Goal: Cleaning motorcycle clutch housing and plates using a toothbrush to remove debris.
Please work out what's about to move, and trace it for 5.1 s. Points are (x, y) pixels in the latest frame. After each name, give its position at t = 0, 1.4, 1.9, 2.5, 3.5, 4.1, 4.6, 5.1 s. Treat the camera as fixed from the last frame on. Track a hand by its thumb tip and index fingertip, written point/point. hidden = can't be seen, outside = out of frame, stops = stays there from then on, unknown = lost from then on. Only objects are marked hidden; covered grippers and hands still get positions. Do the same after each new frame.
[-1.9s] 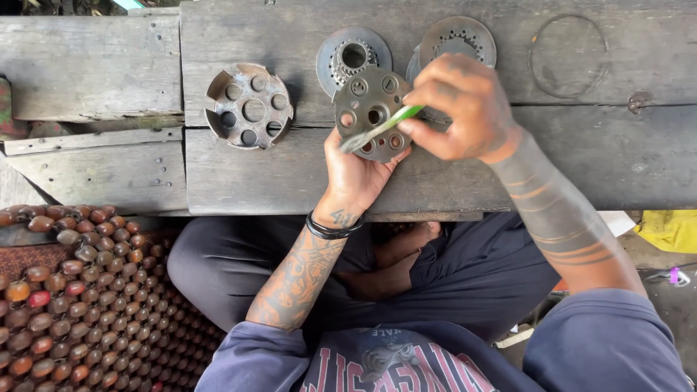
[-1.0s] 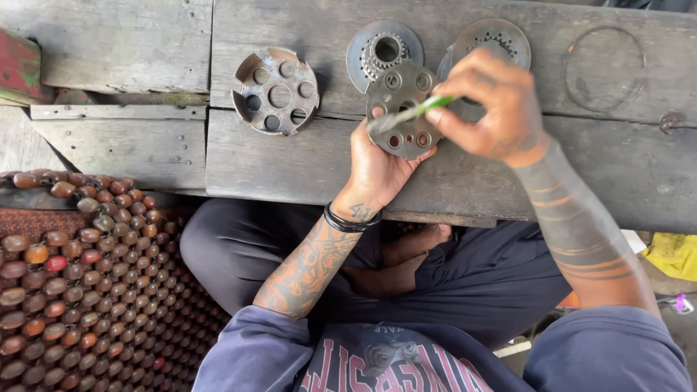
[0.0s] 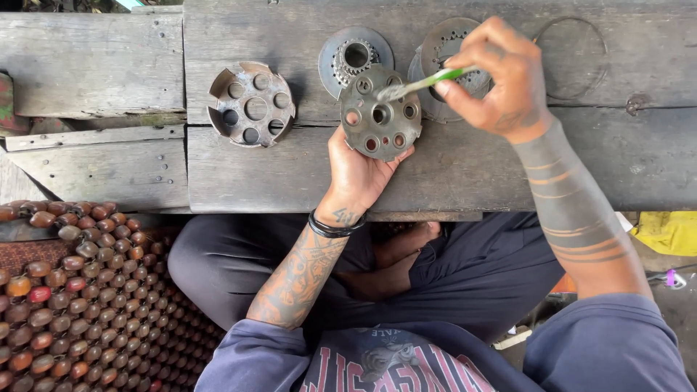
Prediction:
green and white toothbrush: (433, 78) (401, 112) (436, 80) (396, 120) (403, 106) stops
right hand: (441, 82)/(447, 68) (405, 115)/(410, 100) (440, 85)/(448, 72) (402, 120)/(409, 107) (410, 107)/(419, 94) (412, 100)/(419, 89) (412, 101)/(419, 91) (413, 107)/(420, 94)

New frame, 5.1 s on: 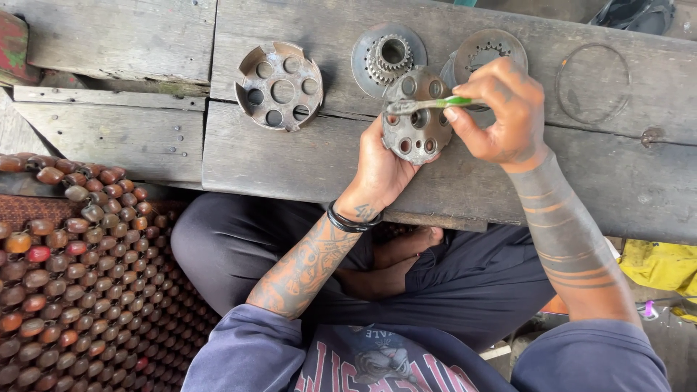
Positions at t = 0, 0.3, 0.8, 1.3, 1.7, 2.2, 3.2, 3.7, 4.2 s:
green and white toothbrush: (440, 103) (438, 108) (441, 120) (456, 114) (466, 109) (468, 120) (504, 73) (467, 112) (501, 76)
perforated clutch plate with shaft: (417, 115) (418, 115) (418, 115) (420, 114) (409, 109) (402, 109) (405, 114) stops
left hand: (393, 111)/(421, 108) (393, 109)/(423, 106) (392, 109)/(425, 106) (393, 108)/(424, 106) (380, 106)/(417, 101) (372, 108)/(409, 96) (373, 111)/(411, 101) stops
right hand: (448, 106)/(457, 94) (446, 111)/(454, 98) (448, 121)/(454, 109) (452, 121)/(466, 105) (464, 117)/(474, 102) (467, 132)/(471, 117) (499, 78)/(517, 70) (466, 120)/(474, 103) (497, 80)/(511, 71)

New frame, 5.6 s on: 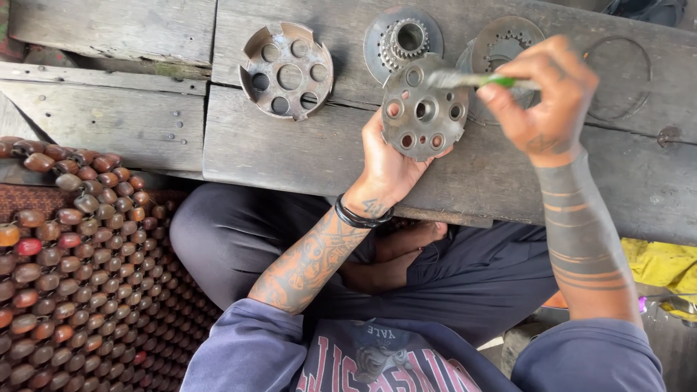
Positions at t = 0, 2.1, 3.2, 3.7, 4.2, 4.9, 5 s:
green and white toothbrush: (487, 81) (536, 64) (533, 93) (468, 151) (466, 143) (478, 147) (464, 165)
perforated clutch plate with shaft: (425, 108) (219, 31) stops
round notched clutch housing: (286, 72) (286, 72) (448, 169) (436, 154) (423, 141) (436, 137) (437, 136)
right hand: (481, 83)/(499, 75) (528, 67)/(547, 78) (536, 111)/(540, 104) (491, 166)/(486, 146) (493, 155)/(486, 141) (513, 167)/(501, 149) (507, 175)/(492, 158)

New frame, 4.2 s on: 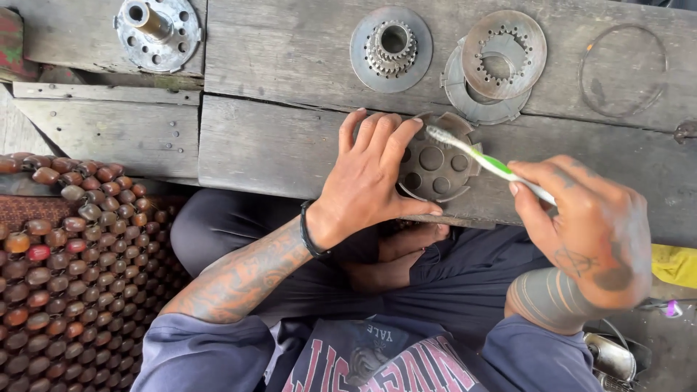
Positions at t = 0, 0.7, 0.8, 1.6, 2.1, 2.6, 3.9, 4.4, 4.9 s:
green and white toothbrush: (490, 163) (505, 171) (483, 193) (491, 192) (484, 196) (482, 201) (477, 185) (518, 147) (492, 171)
round notched clutch housing: (432, 158) (450, 157) (452, 158) (458, 161) (457, 162) (461, 161) (456, 161) stops
left hand: (443, 213)/(415, 119) (430, 214)/(447, 108) (435, 219)/(448, 109) (440, 219)/(454, 115) (441, 220)/(453, 115) (415, 206)/(415, 121) (422, 205)/(418, 113) (436, 208)/(427, 116) (435, 208)/(428, 116)
right hand: (525, 183)/(518, 164) (549, 203)/(536, 180) (539, 212)/(523, 190) (539, 214)/(525, 202) (536, 217)/(519, 200) (533, 219)/(519, 205) (521, 193)/(511, 191) (549, 157)/(541, 158) (532, 169)/(527, 170)

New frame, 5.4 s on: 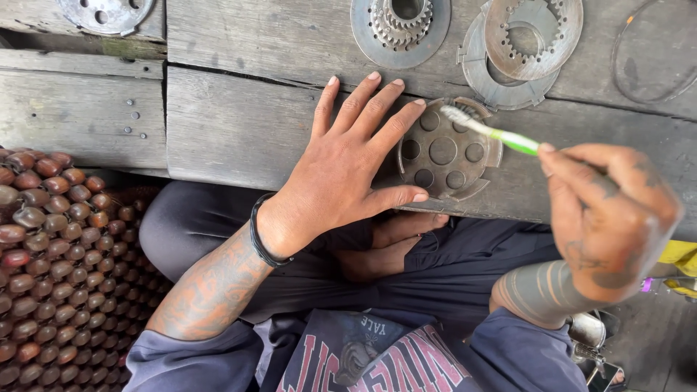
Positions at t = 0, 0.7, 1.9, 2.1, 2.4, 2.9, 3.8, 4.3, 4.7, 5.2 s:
green and white toothbrush: (510, 139) (473, 151) (457, 151) (466, 166) (463, 171) (487, 169) (507, 135) (502, 141) (494, 140) (480, 136)
round notched clutch housing: (446, 149) (449, 140) (448, 132) (449, 131) (449, 132) (443, 133) (441, 136) (443, 137) stops
left hand: (429, 197)/(419, 103) (432, 196)/(416, 96) (430, 189)/(413, 89) (430, 189)/(413, 89) (429, 196)/(415, 87) (429, 195)/(410, 87) (443, 201)/(418, 89) (444, 198)/(422, 92) stops
right hand: (541, 156)/(540, 150) (515, 163)/(505, 158) (487, 158)/(480, 156) (498, 175)/(486, 166) (506, 176)/(493, 171) (525, 177)/(519, 174) (536, 162)/(540, 147) (532, 174)/(540, 159) (524, 171)/(526, 153) (503, 169)/(505, 147)

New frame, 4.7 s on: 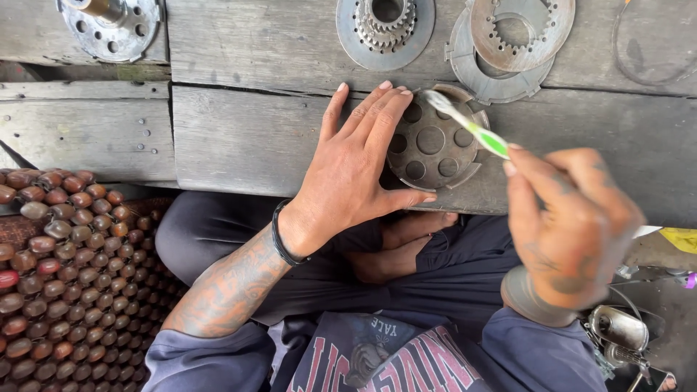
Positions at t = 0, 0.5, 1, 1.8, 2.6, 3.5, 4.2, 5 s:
green and white toothbrush: (485, 137) (469, 133) (466, 152) (488, 141) (505, 164) (460, 136) (500, 147) (469, 137)
round notched clutch housing: (432, 138) (436, 135) (440, 143) (444, 141) (436, 147) (439, 143) (455, 151) (437, 128)
left hand: (437, 197)/(407, 96) (436, 195)/(406, 96) (441, 201)/(410, 109) (444, 202)/(413, 100) (450, 221)/(411, 114) (445, 202)/(416, 111) (446, 209)/(428, 119) (420, 194)/(399, 100)
right hand: (518, 166)/(517, 148) (495, 165)/(494, 143) (499, 190)/(490, 160) (529, 171)/(522, 152) (536, 199)/(533, 175) (488, 178)/(482, 157) (531, 190)/(529, 169) (511, 156)/(503, 147)

